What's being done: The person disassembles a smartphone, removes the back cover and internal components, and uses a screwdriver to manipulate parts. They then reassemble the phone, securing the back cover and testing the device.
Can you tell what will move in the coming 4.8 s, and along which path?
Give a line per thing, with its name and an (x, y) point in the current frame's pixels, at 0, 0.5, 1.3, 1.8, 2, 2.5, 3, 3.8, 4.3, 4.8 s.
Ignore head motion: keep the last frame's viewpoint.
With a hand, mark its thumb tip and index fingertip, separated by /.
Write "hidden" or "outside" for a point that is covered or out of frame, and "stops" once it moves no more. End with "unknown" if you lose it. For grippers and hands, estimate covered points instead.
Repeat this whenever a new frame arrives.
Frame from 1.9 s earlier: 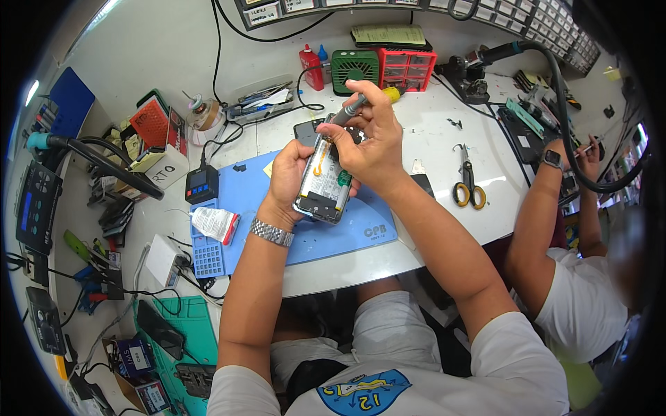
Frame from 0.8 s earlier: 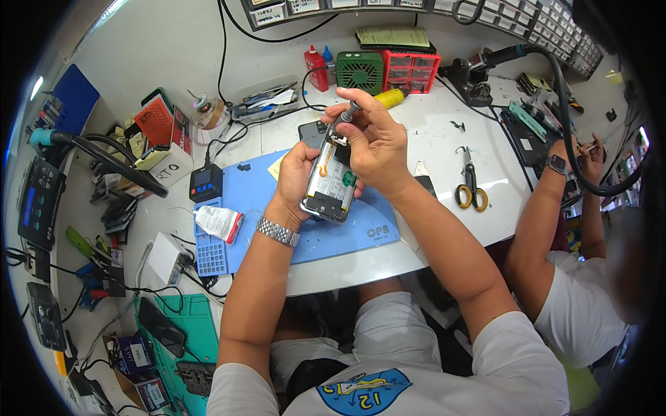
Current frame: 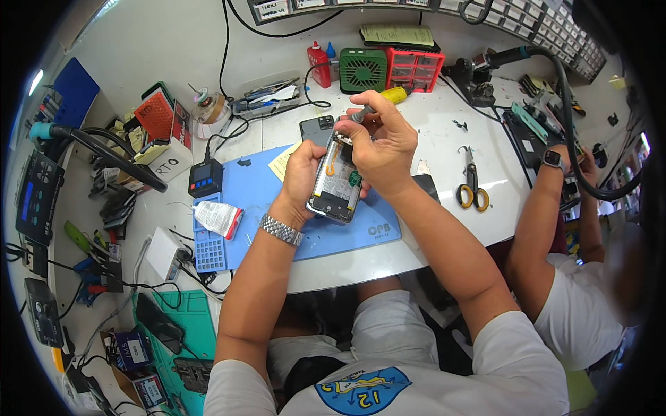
opened smartphone with exposed battery: (338, 175) (339, 171) (338, 171) (336, 169) (337, 171) (334, 171) (334, 170) (333, 168) (307, 146) (294, 144)
left hand: (323, 146)/(363, 153) (322, 144)/(363, 150) (320, 144)/(362, 150) (319, 143)/(359, 149) (320, 144)/(360, 147) (316, 143)/(356, 144) (318, 142)/(357, 145) (316, 140)/(355, 143) (284, 132)/(324, 125) (270, 136)/(305, 121)
right hand: (341, 123)/(350, 97) (347, 122)/(352, 94) (342, 120)/(355, 85) (341, 121)/(356, 80) (341, 126)/(352, 85) (339, 130)/(350, 81) (339, 131)/(356, 80) (341, 126)/(374, 76) (341, 154)/(342, 103) (338, 150)/(348, 99)

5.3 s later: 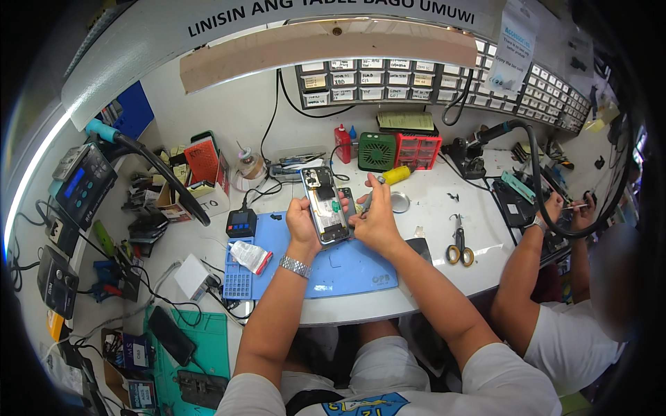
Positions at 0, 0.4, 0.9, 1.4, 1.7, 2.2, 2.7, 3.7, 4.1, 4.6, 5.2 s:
opened smartphone with exposed battery: (326, 206) (326, 200) (338, 196) (332, 183) stops
left hand: (306, 198)/(334, 188) (305, 197)/(333, 184) (316, 191)/(320, 176) outside outside/(468, 398) outside/(470, 387) outside/(452, 387) outside/(437, 390) outside/(421, 392) outside/(409, 402) outside/(404, 399)
right hand: (356, 218)/(368, 176) (325, 234)/(345, 189) (334, 227)/(353, 188) (328, 225)/(353, 182) stops

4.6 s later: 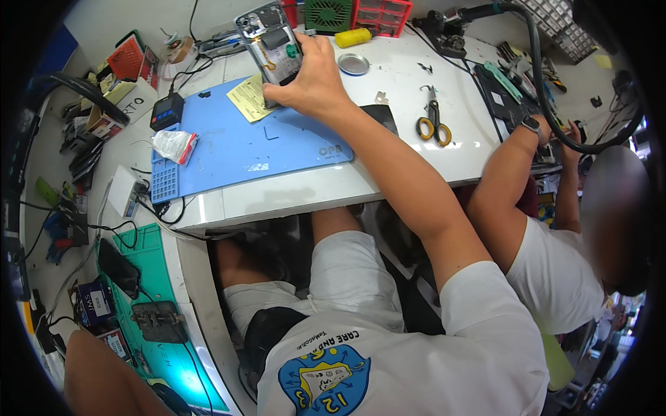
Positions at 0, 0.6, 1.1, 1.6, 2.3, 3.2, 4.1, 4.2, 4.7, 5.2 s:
opened smartphone with exposed battery: (271, 45) (267, 48) (281, 48) (274, 48) (274, 58) (253, 79) (277, 105) (278, 105) (282, 110) (284, 115)
gray precision screwdriver: hidden hidden hidden hidden hidden (307, 57) (329, 33) (331, 34) (328, 35) (314, 42)
left hand: outside/(367, 350) (343, 411)/(359, 339) outside unknown
right hand: (270, 90)/(300, 37) (266, 93)/(294, 40) (274, 85)/(305, 36) (270, 88)/(300, 38) (295, 84)/(268, 68) (304, 54)/(297, 45) (307, 43)/(341, 10) (308, 41)/(340, 10) (303, 43)/(338, 12) (292, 53)/(323, 17)

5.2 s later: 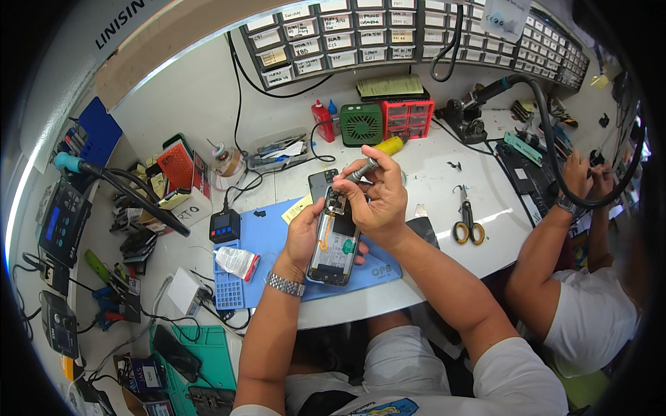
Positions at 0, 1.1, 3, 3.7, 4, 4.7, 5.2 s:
opened smartphone with exposed battery: (336, 237) (336, 243) (295, 215) (299, 214) (311, 221) (321, 225) (322, 226)
gray precision screwdriver: (358, 174) (338, 183) (347, 185) (361, 171) (375, 161) (370, 165) (354, 175)
left hand: (318, 198)/(359, 208) (322, 196)/(358, 203) (262, 190)/(298, 176) (265, 188)/(314, 178) (283, 189)/(328, 185) (295, 191)/(337, 188) (296, 192)/(338, 191)
right hand: (339, 185)/(362, 148) (329, 197)/(337, 154) (341, 212)/(339, 164) (353, 183)/(359, 145) (358, 167)/(386, 130) (350, 173)/(374, 140) (345, 180)/(354, 153)

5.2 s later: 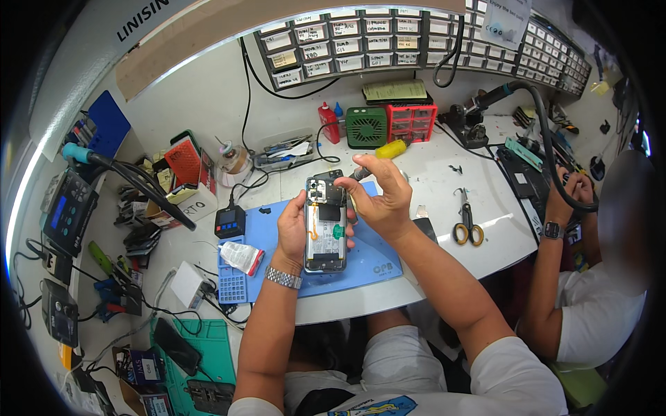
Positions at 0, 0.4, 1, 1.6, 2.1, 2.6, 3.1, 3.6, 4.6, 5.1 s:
opened smartphone with exposed battery: (326, 224) (325, 224) (323, 224) (323, 225) (323, 225) (317, 222) (308, 220) (297, 214) (296, 212) (324, 225)
gray precision screwdriver: (359, 175) (360, 172) (354, 173) (353, 171) (355, 172) (368, 168) (354, 182) (354, 182) (358, 173) (374, 164)
left hand: (302, 190)/(342, 190) (304, 190)/(343, 191) (303, 191)/(341, 192) (303, 191)/(341, 192) (302, 191)/(340, 195) (295, 190)/(333, 190) (286, 188)/(324, 188) (269, 186)/(307, 181) (266, 186)/(307, 176) (303, 191)/(343, 197)
right hand: (350, 180)/(359, 153) (353, 179)/(357, 152) (347, 181)/(354, 150) (346, 185)/(352, 146) (344, 189)/(354, 147) (351, 184)/(373, 140) (337, 193)/(340, 179) (339, 191)/(338, 177) (350, 174)/(354, 148) (354, 170)/(379, 139)

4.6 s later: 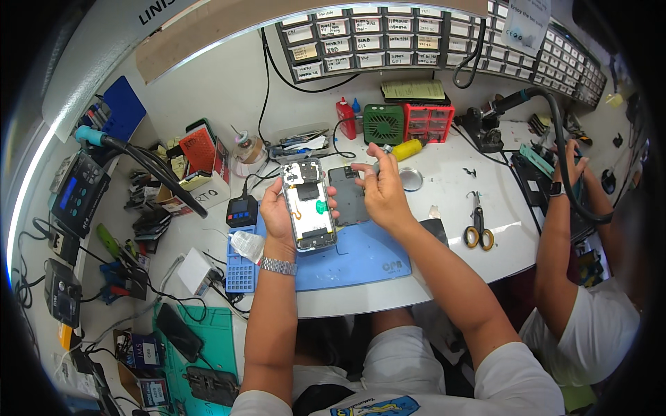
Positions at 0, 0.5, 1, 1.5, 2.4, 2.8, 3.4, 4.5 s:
opened smartphone with exposed battery: (309, 205) (336, 219) (337, 223) (339, 224) (334, 227) (333, 227) (329, 223) (315, 214)
gray precision screwdriver: (374, 170) (390, 161) (379, 167) (371, 171) (360, 171) (361, 173) (376, 167) (367, 179)
left hand: (280, 177)/(322, 170) (317, 185)/(357, 193) (321, 187)/(362, 201) (324, 190)/(363, 202) (322, 190)/(359, 204) (322, 190)/(359, 206) (314, 188)/(350, 200) (294, 184)/(329, 185)
right hand: (365, 170)/(371, 145) (370, 166)/(396, 136) (360, 174)/(383, 143) (352, 184)/(366, 153) (353, 186)/(361, 146) (351, 190)/(362, 146) (361, 184)/(387, 139) (356, 195)/(365, 151)

